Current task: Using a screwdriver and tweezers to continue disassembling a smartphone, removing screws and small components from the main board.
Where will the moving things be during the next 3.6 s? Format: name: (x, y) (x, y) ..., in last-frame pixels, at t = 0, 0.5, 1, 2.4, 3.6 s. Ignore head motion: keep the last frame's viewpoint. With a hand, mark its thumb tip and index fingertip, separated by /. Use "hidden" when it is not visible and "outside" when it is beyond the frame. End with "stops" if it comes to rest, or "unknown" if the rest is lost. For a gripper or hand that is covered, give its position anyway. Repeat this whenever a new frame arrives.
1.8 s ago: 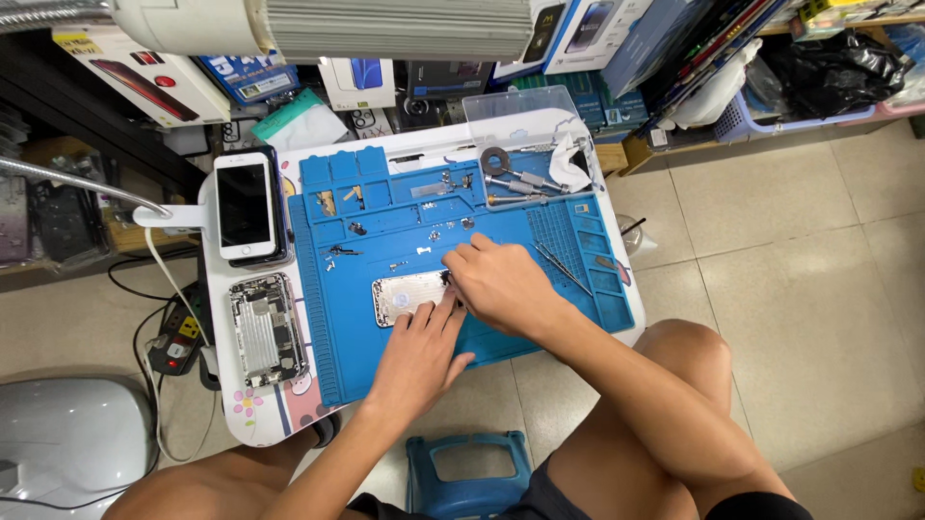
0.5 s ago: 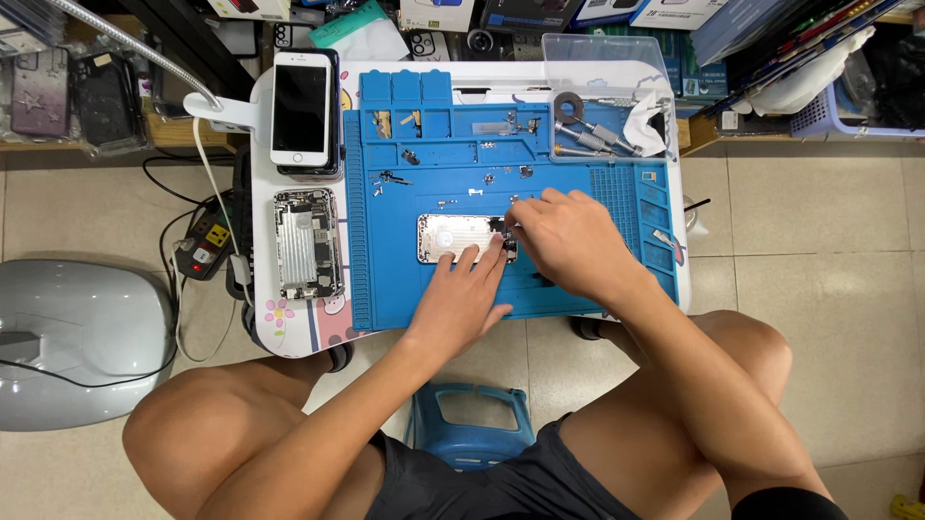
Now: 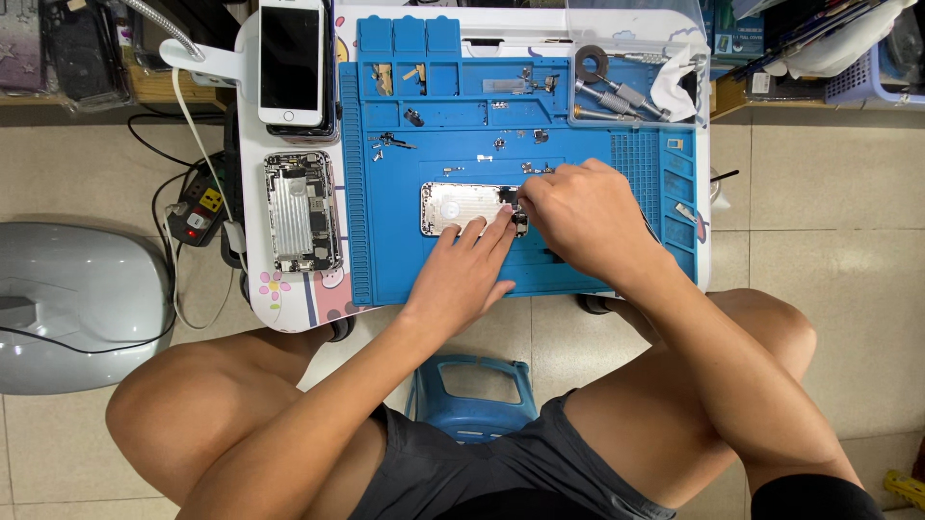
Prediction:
small blue precision screwdriver: hidden hidden (601, 169) (670, 156) (697, 169)
right hand: (534, 197)/(535, 200) (532, 198)/(535, 201) (610, 167)/(601, 160) (667, 167)/(678, 141) (684, 171)/(704, 146)

